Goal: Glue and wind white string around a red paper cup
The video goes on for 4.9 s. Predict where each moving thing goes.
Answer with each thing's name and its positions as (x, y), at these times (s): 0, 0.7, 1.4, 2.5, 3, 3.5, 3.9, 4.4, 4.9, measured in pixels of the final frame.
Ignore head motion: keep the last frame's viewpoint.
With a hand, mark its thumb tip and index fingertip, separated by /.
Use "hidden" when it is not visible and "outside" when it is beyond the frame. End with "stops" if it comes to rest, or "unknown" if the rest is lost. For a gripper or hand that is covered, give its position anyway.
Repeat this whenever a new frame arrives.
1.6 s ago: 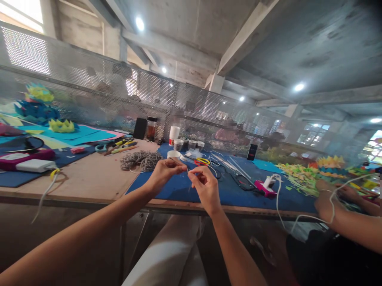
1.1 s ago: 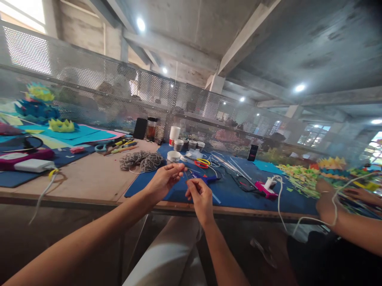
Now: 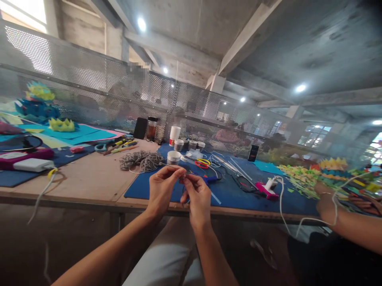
short piece of white string: (185, 176) (189, 173) (194, 175) (191, 179) (192, 179) stops
left hand: (184, 171)/(182, 172) (188, 173)/(185, 175) (185, 176)/(188, 170) (189, 178)/(189, 187) (191, 178)/(191, 186) (190, 178)/(189, 188) (190, 180)/(190, 189) (191, 180)/(190, 190) (193, 183)/(193, 191)
right hand: (186, 177)/(185, 176) (190, 174)/(187, 175) (197, 174)/(195, 176) (195, 178)/(193, 178) (196, 179)/(196, 182) (196, 180)/(196, 182) (196, 179)/(195, 178) (196, 180)/(195, 180) (196, 181)/(196, 183)

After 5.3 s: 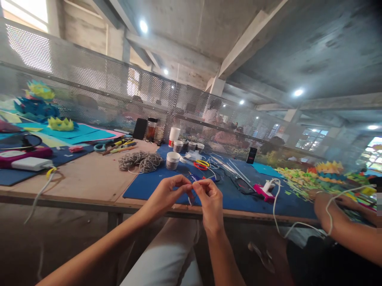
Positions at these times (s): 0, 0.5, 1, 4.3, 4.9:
short piece of white string: (193, 184) (193, 184) (193, 186) (198, 193) (194, 193)
left hand: (194, 186)/(192, 191) (194, 186)/(192, 190) (193, 186)/(192, 194) (187, 214)/(194, 203) (192, 197)/(192, 195)
right hand: (195, 183)/(195, 187) (195, 183)/(195, 187) (196, 184)/(195, 189) (200, 188)/(200, 195) (196, 189)/(197, 196)

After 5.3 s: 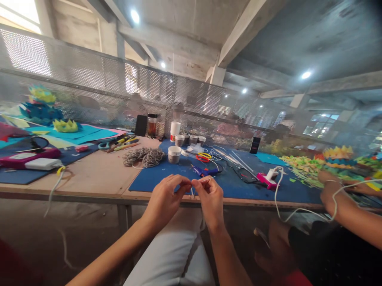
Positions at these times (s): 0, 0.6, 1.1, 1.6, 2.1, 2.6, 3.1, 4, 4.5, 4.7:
left hand: (189, 185)/(191, 187) (191, 186)/(193, 192) (192, 187)/(192, 192) (194, 188)/(194, 194) (193, 189)/(192, 194) (191, 190)/(191, 195) (192, 189)/(191, 196) (190, 191)/(190, 196) (191, 190)/(190, 194) (191, 190)/(191, 198)

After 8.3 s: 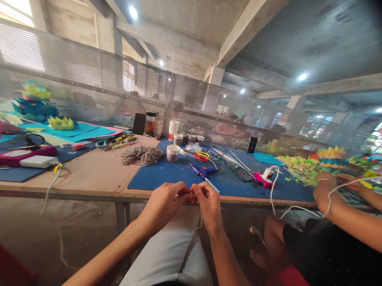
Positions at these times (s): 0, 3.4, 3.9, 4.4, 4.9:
short piece of white string: (191, 191) (185, 199) (183, 199) (187, 198) (190, 198)

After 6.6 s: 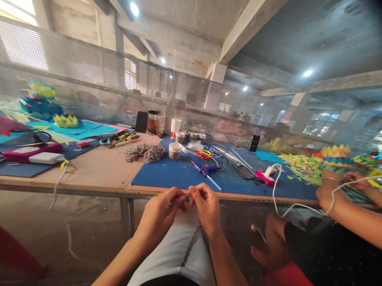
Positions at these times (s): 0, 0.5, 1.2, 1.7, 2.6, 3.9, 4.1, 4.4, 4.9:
short piece of white string: (189, 195) (189, 196) (189, 201) stops

